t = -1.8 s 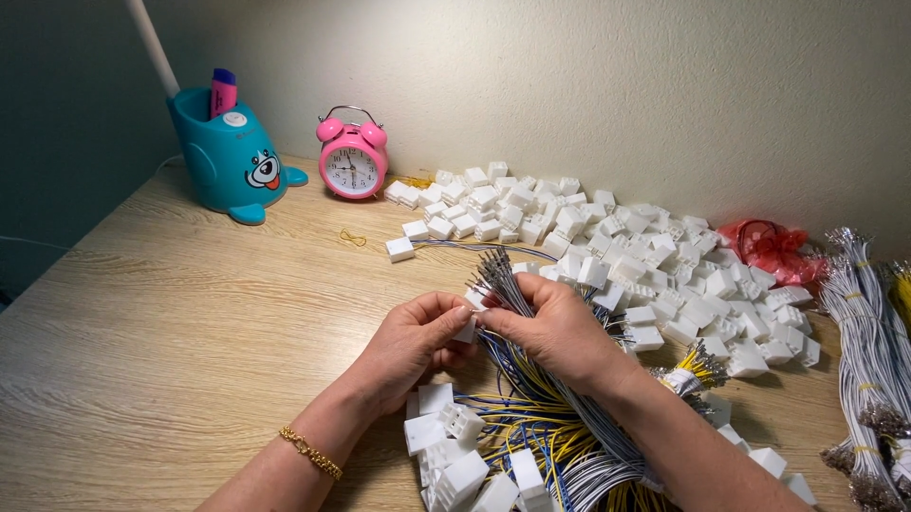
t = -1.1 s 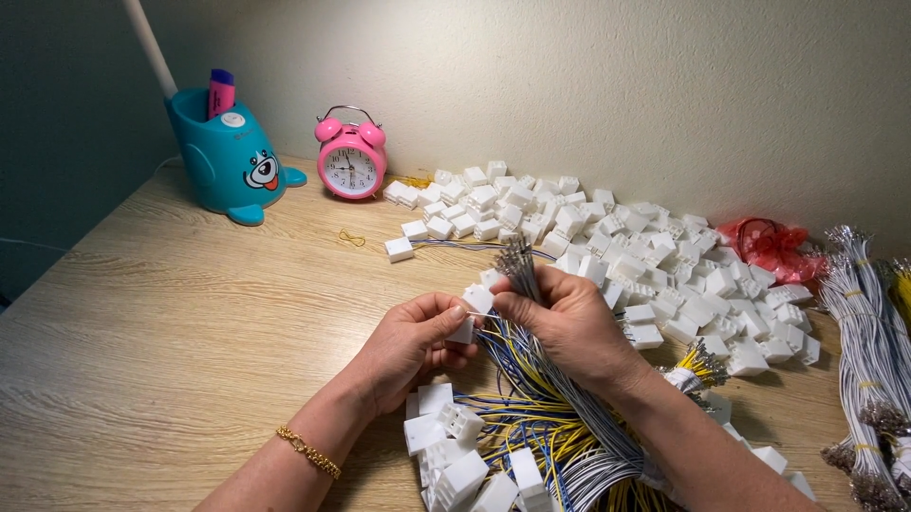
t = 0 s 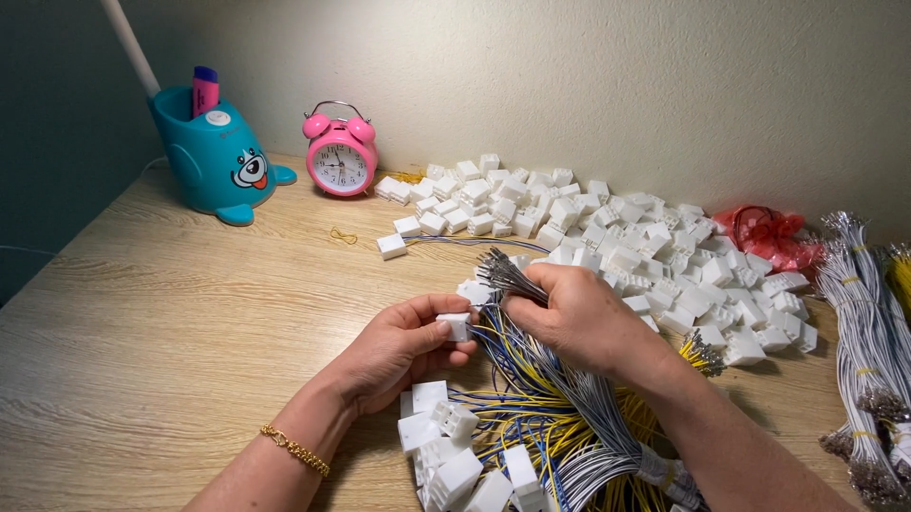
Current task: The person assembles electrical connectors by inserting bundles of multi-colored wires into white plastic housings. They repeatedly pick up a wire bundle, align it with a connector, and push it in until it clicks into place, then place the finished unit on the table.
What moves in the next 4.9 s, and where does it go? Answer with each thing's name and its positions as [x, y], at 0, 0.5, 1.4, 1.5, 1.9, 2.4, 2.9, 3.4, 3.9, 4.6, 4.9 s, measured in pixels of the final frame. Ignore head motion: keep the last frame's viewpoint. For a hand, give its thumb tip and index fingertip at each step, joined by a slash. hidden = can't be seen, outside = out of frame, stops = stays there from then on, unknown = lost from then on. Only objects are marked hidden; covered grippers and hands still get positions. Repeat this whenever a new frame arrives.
grey wire bundle with metal terminals: [576, 384] [577, 387] [573, 391] [573, 393] [575, 394] [576, 394] [573, 399] [573, 398] [560, 383] [554, 390] [555, 389]
white plastic connector with wires: [454, 327] [455, 327] [456, 328] [456, 329] [456, 327] [457, 324] [459, 321] [460, 320] [466, 314] stops
left hand: [454, 325]/[472, 308] [452, 332]/[472, 308] [453, 333]/[470, 310] [453, 333]/[470, 311] [454, 330]/[472, 310] [455, 328]/[470, 301] [457, 323]/[472, 304] [460, 325]/[472, 306] [463, 307]/[460, 296] [458, 295]/[464, 295] [457, 301]/[465, 295]
right hand: [502, 304]/[529, 320] [502, 310]/[523, 322] [489, 315]/[506, 328] [484, 319]/[506, 329] [482, 315]/[506, 328] [485, 312]/[511, 326] [481, 314]/[500, 324] [482, 313]/[495, 322] [478, 307]/[482, 317] [471, 310]/[480, 332] [476, 305]/[484, 323]

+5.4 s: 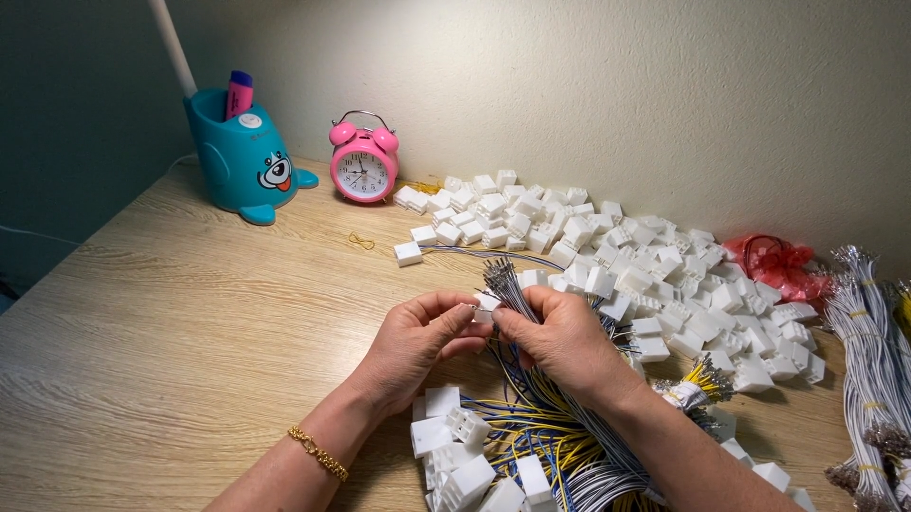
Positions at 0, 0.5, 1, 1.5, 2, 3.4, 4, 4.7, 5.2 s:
grey wire bundle with metal terminals: [569, 401] [588, 410] [574, 420] [585, 424] [574, 432] [574, 411] [571, 415] [572, 422] [571, 428]
white plastic connector with wires: [443, 401] [443, 401] [443, 401] [437, 416] [431, 432] [450, 348] [453, 349] stops
left hand: [471, 308]/[479, 303] [449, 287]/[470, 287] [470, 351]/[465, 324] outside/[496, 508] [430, 428]/[444, 404] [447, 345]/[458, 323] [451, 345]/[465, 326] [452, 343]/[469, 328] [458, 342]/[471, 330]
right hand: [495, 319]/[505, 330] [496, 326]/[501, 329] [491, 328]/[505, 343] [498, 303]/[516, 316] [486, 315]/[490, 332] [506, 344]/[492, 348] [495, 342]/[498, 351] [490, 338]/[517, 354] [492, 341]/[516, 356]

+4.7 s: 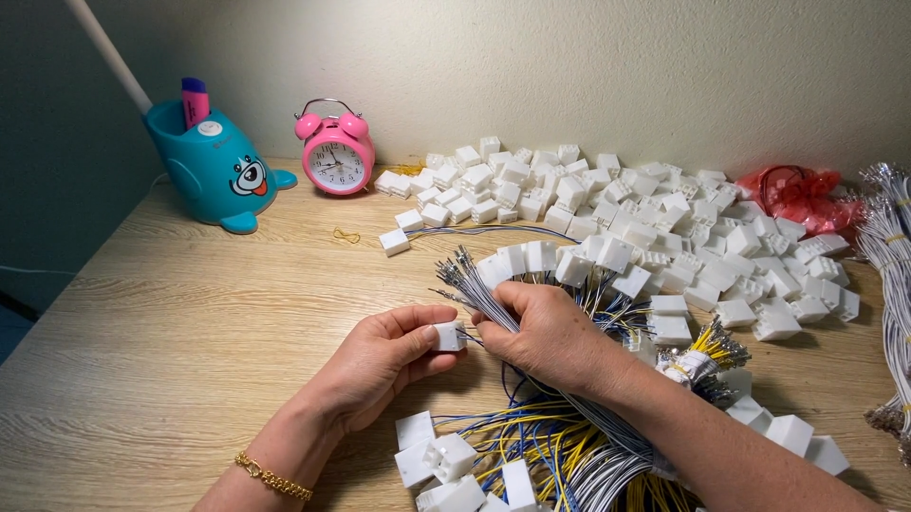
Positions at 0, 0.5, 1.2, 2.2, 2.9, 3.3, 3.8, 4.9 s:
white plastic connector with wires: [448, 336] [450, 335] [450, 334] [443, 323] [443, 322] [446, 307] [459, 313] [459, 313]
left hand: [440, 333]/[458, 314] [446, 331]/[460, 315] [448, 325]/[463, 314] [441, 316]/[448, 302] [437, 308]/[444, 322] [434, 303]/[446, 313] [411, 294]/[439, 303] [414, 464]/[434, 421]
right hand: [479, 322]/[509, 335] [483, 324]/[508, 338] [482, 325]/[501, 339] [460, 317]/[471, 332] [456, 320]/[468, 331] [463, 321]/[469, 324] [461, 328]/[464, 344] [465, 321]/[460, 330]

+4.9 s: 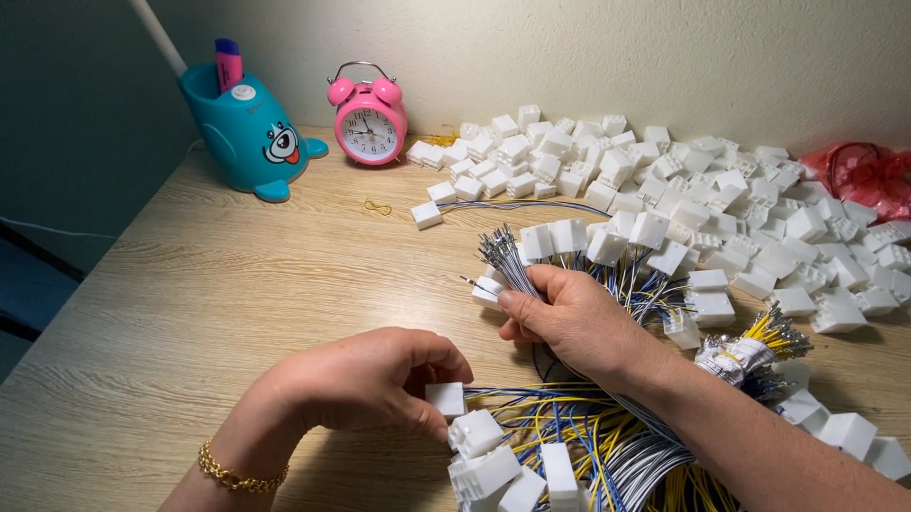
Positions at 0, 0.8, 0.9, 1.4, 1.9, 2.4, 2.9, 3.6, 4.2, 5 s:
white plastic connector with wires: [446, 400] [458, 322] [458, 322] [461, 322] [461, 322] [461, 322] [463, 321] [464, 321] [466, 318] [477, 318]
left hand: [446, 438]/[465, 397] [465, 332]/[463, 308] [465, 332]/[462, 309] [465, 330]/[463, 307] [465, 329]/[464, 306] [463, 327]/[465, 306] [463, 328]/[466, 305] [464, 327]/[466, 306] [466, 325]/[472, 299] [478, 324]/[486, 305]
right hand: [501, 297]/[494, 307] [517, 307]/[544, 321] [516, 306]/[545, 319] [523, 313]/[549, 318] [517, 314]/[548, 322] [527, 310]/[554, 315] [523, 312]/[549, 320] [527, 308]/[556, 315] [518, 302]/[552, 316] [512, 308]/[545, 323]

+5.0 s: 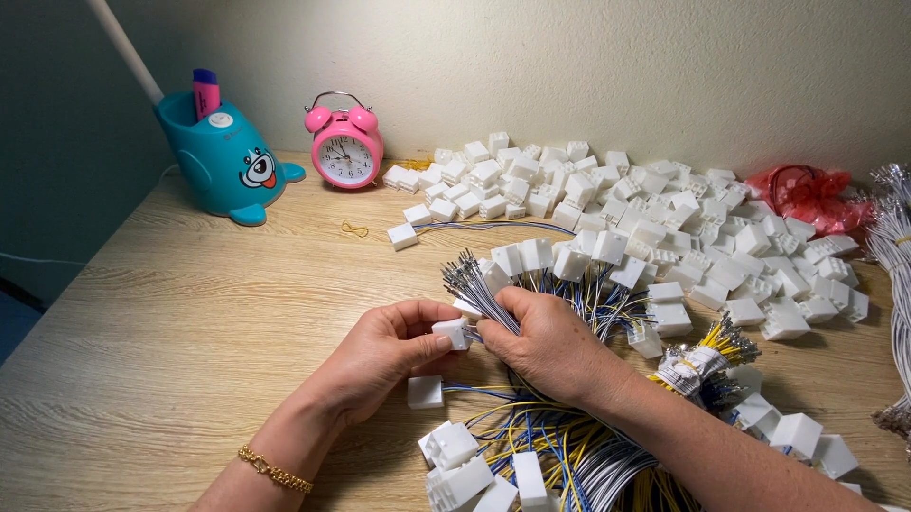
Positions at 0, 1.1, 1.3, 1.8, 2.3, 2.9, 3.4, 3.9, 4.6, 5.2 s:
grey wire bundle with metal terminals: [576, 412] [579, 407] [580, 390] [564, 398] [564, 401] [564, 395] [570, 399] [574, 408] [581, 403] [588, 402]
white plastic connector with wires: [451, 334] [452, 327] [450, 321] [457, 312] [456, 313] [460, 298] stops
white plastic connector with wires: [424, 393] [424, 393] [424, 393] [424, 393] [424, 393] [424, 393] [424, 393] [424, 393] [441, 347] [446, 343]
left hand: [452, 341]/[460, 322] [458, 335]/[462, 309] [457, 330]/[459, 305] [449, 306]/[450, 304] [452, 308]/[449, 316] [452, 311]/[450, 321] [434, 292]/[455, 299] [438, 360]/[440, 309] [448, 370]/[444, 344] [456, 368]/[445, 340]
right hand: [484, 324]/[516, 338] [479, 318]/[490, 327] [494, 295]/[500, 299] [466, 321]/[478, 337] [465, 322]/[474, 341] [473, 305]/[495, 331] [480, 309]/[486, 325] [464, 330]/[469, 340] [487, 337]/[479, 345] [491, 328]/[503, 341]

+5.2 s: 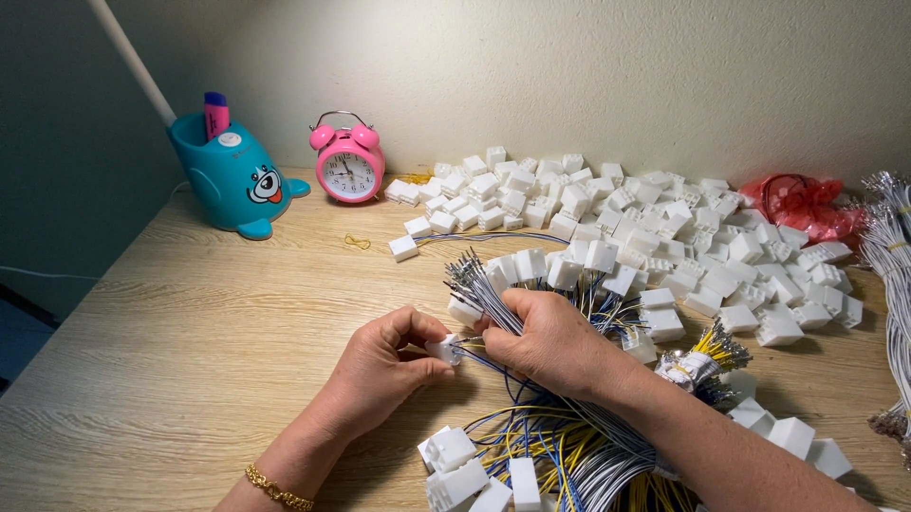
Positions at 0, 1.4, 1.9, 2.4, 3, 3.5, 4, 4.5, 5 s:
grey wire bundle with metal terminals: [581, 405] [574, 416] [566, 390] [560, 408] [559, 407] [566, 411] [579, 411] [580, 416] [572, 416]
white plastic connector with wires: [444, 350] [454, 349] [436, 341] [439, 335] [445, 320] [450, 322] [458, 323] [457, 331] [457, 331]
left hand: [454, 375]/[443, 347] [468, 371]/[459, 351] [450, 350]/[447, 327] [454, 343]/[445, 331] [451, 338]/[449, 342] [445, 329]/[450, 323] [437, 319]/[449, 311] [452, 448]/[461, 422] [446, 450]/[455, 437]
right hand: [487, 334]/[498, 347] [479, 338]/[510, 347] [480, 324]/[493, 337] [459, 339]/[477, 353] [463, 336]/[477, 350] [463, 334]/[481, 353] [461, 347]/[481, 352] [471, 324]/[483, 338] [467, 328]/[475, 341]

